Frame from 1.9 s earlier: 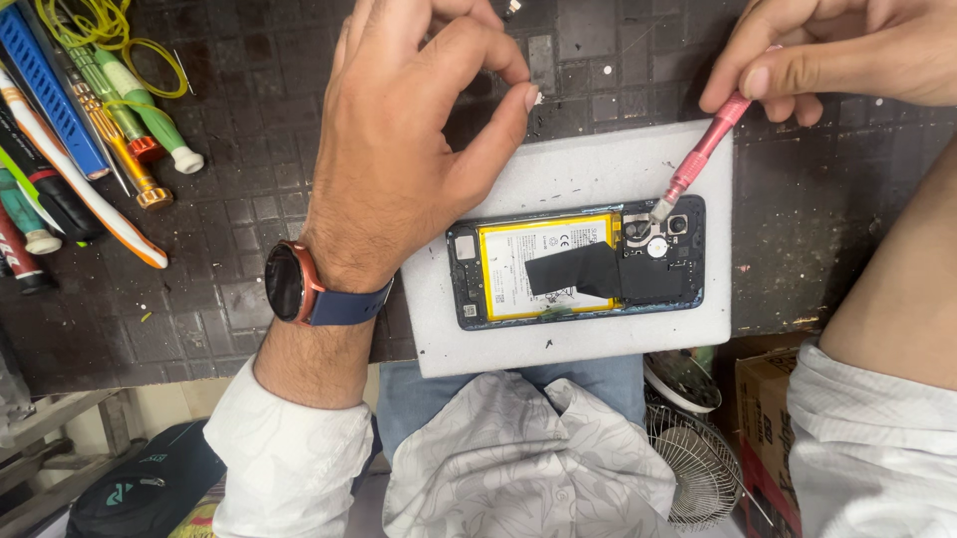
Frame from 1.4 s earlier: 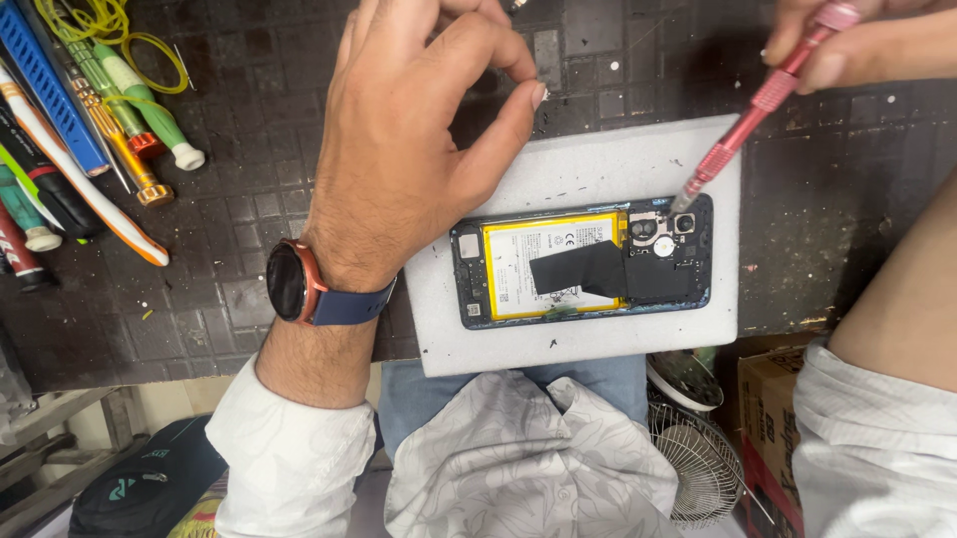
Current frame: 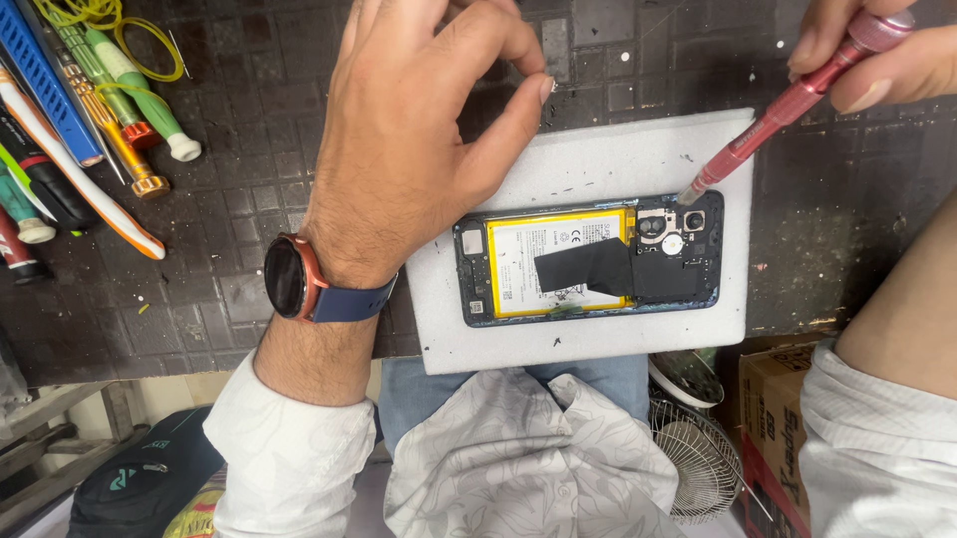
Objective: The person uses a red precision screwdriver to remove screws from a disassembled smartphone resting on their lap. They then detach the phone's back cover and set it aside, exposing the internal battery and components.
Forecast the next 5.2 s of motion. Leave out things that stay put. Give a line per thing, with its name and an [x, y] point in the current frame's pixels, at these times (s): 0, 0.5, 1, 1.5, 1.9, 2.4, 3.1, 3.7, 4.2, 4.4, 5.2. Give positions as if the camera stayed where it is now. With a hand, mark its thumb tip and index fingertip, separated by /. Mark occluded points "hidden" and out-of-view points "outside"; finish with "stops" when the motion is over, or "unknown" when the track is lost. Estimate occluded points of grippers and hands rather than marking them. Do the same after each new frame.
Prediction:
red precision screwdriver: [783, 109] [790, 129] [758, 210] [712, 223] [733, 211] [756, 197] [860, 90] [777, 205] [760, 219] [755, 220] [839, 247]
left hand: [528, 90]/[508, 78] [526, 95]/[511, 83] [528, 95]/[512, 87] [527, 100]/[511, 87] [528, 99]/[511, 85] [547, 123]/[541, 95] [564, 134]/[553, 110] [562, 132]/[552, 113] [564, 132]/[545, 124] [560, 132]/[545, 119] [554, 132]/[548, 122]
right hand: [774, 85]/[772, 32] [798, 126]/[802, 73] [834, 229]/[879, 226] [822, 241]/[885, 253] [824, 268]/[930, 280] [781, 115]/[791, 146] [946, 46]/[946, 42] [793, 199]/[828, 154] [771, 210]/[791, 191] [780, 221]/[792, 204] [824, 241]/[862, 231]

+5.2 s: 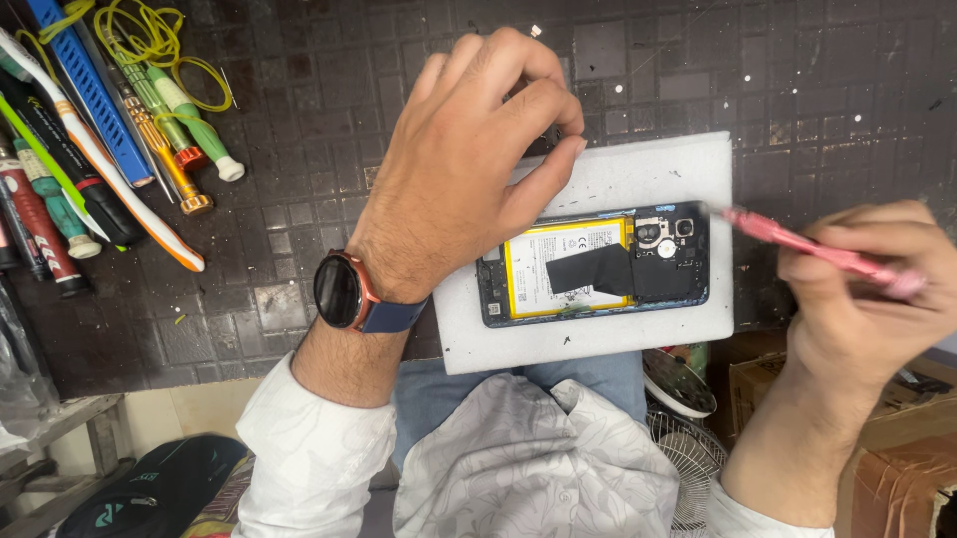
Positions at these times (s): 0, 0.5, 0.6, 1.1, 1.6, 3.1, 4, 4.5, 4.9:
red precision screwdriver: [808, 248] [788, 230] [780, 233] [796, 241] [757, 260] [790, 176] [945, 56] stops
left hand: [559, 149]/[555, 140] [562, 150]/[555, 137] [562, 152]/[555, 135] [621, 205]/[611, 150] [616, 211]/[611, 201] [521, 109]/[521, 88] [537, 105]/[520, 101] [538, 101]/[526, 91] [540, 111]/[533, 96]
right hand: [794, 243]/[826, 234] [784, 237]/[879, 215] [777, 243]/[878, 221] [789, 251]/[881, 244] [767, 269]/[847, 271] [840, 180]/[866, 175] [828, 194]/[861, 185] [833, 207]/[822, 215] [625, 308]/[690, 225]

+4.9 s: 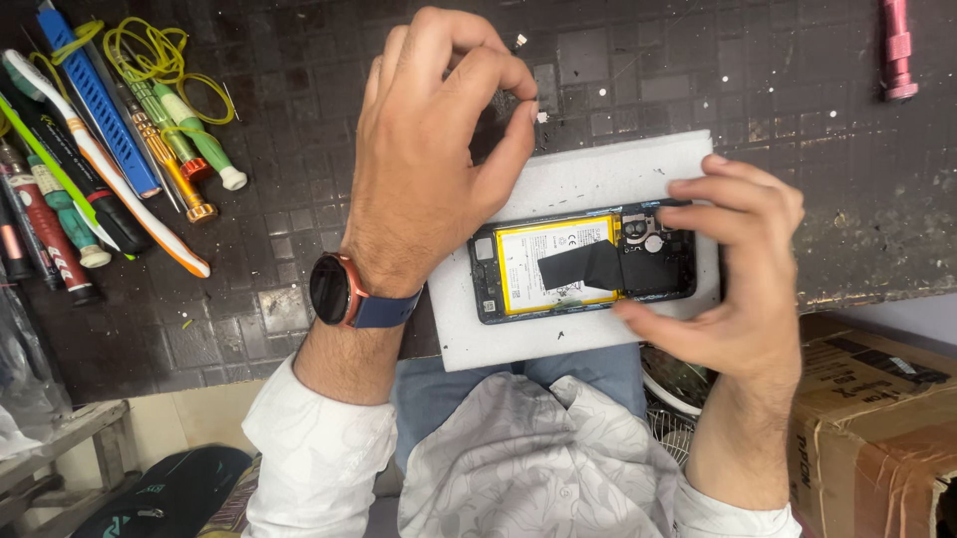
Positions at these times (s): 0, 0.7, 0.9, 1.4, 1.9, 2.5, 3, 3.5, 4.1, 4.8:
opened smartphone: [583, 262] [591, 259] [594, 257] [593, 240] [620, 264] [617, 258] [612, 272] [625, 276] [614, 272] [613, 269]
left hand: [527, 110]/[519, 95] [528, 109]/[520, 101] [534, 112]/[521, 100] [532, 113]/[519, 99] [538, 99]/[520, 95] [550, 194]/[512, 138] [570, 206]/[555, 210] [575, 205]/[555, 213] stops
right hand: [617, 299]/[675, 216] [613, 321]/[644, 240] [609, 312]/[646, 233] [619, 250]/[637, 232] [632, 268]/[658, 257] [630, 273]/[657, 259] [626, 286]/[653, 276] [740, 323]/[730, 304] [723, 323]/[721, 313] [709, 321]/[718, 307]

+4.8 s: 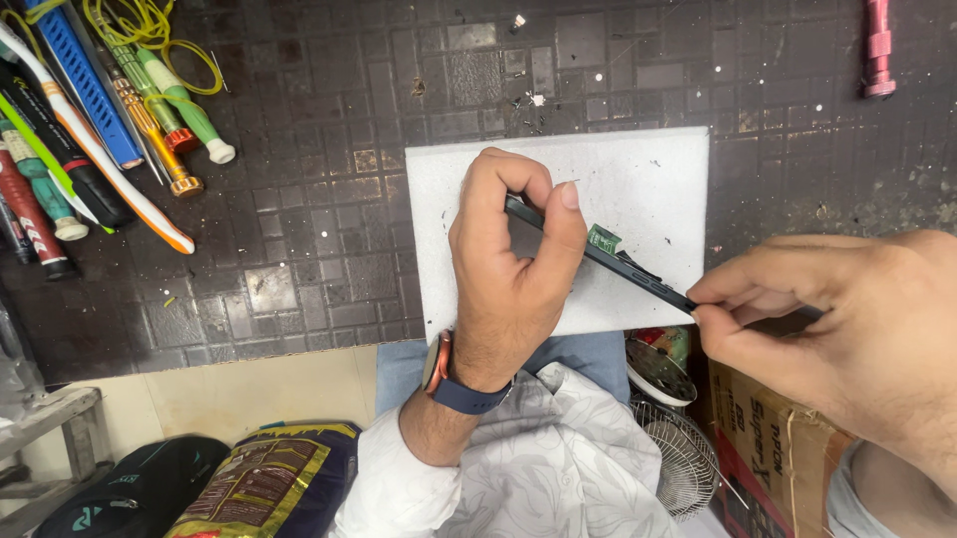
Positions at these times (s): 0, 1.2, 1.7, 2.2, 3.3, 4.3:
opened smartphone: [606, 259] [608, 258] [605, 255] [597, 248] [587, 238] [561, 215]
left hand: [570, 190]/[545, 205] [564, 189]/[542, 204] [570, 188]/[544, 207] [571, 192]/[543, 207] [443, 270]/[548, 200] [449, 288]/[544, 165]
right hand: [698, 313]/[707, 299] [655, 296]/[682, 284] [637, 278]/[645, 256] [611, 257]/[624, 241] [544, 220]/[575, 210] [511, 210]/[550, 193]

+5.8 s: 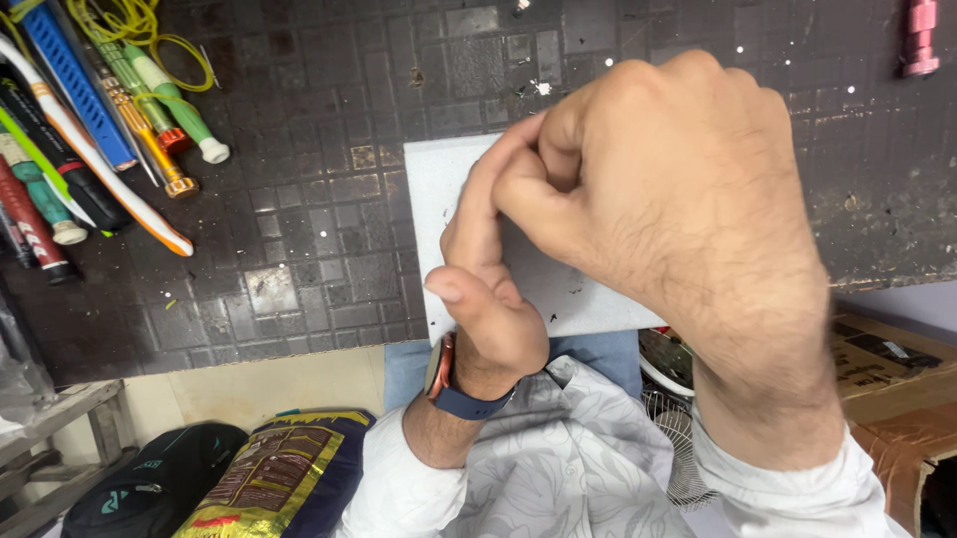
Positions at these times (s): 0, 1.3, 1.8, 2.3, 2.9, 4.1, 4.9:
opened smartphone: hidden [614, 249] [594, 249] [628, 254] [621, 273] [649, 308] [656, 317]
left hand: [423, 286]/[531, 125] [655, 259]/[520, 115] [662, 268]/[545, 120] [671, 274]/[593, 145] [672, 287]/[591, 162] [666, 309]/[618, 193] [655, 283]/[593, 251]
right hand: [535, 159]/[575, 179] [572, 234]/[652, 230] [644, 307]/[673, 276] [673, 346]/[700, 300] [674, 342]/[716, 306] [718, 366]/[718, 310] [630, 355]/[601, 301]

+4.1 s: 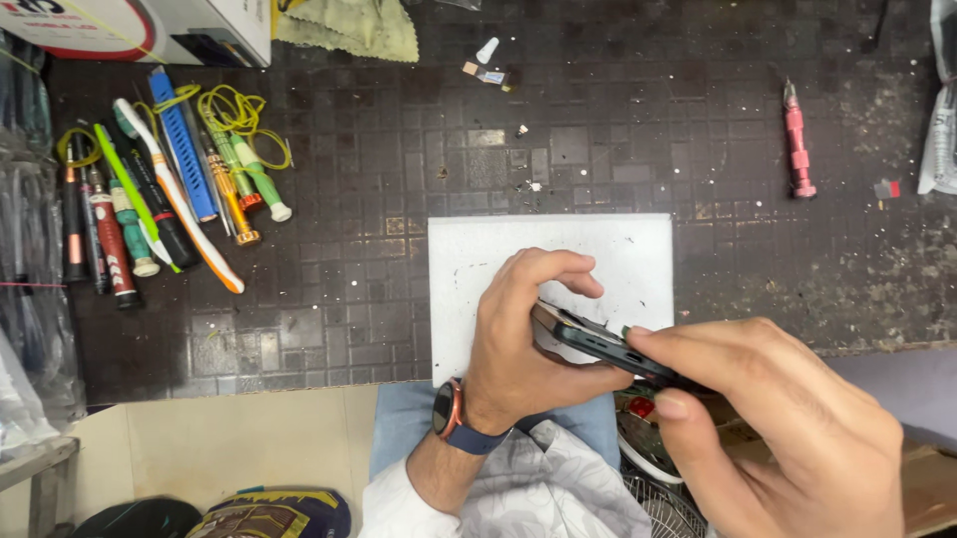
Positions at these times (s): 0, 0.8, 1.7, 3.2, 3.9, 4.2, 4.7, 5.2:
opened smartphone: [610, 345] [614, 349] [614, 347] [557, 308] [558, 305] [556, 301] [553, 299] [544, 296]
left hand: [627, 357]/[584, 263] [617, 336]/[568, 306] [616, 351]/[575, 284] [519, 251]/[501, 242] stops
right hand: [658, 381]/[652, 336] [593, 364]/[572, 326] [590, 366]/[627, 337] [652, 377]/[639, 337] [622, 348]/[615, 326] [592, 330]/[582, 302] [568, 310]/[575, 300] [551, 307]/[560, 292]

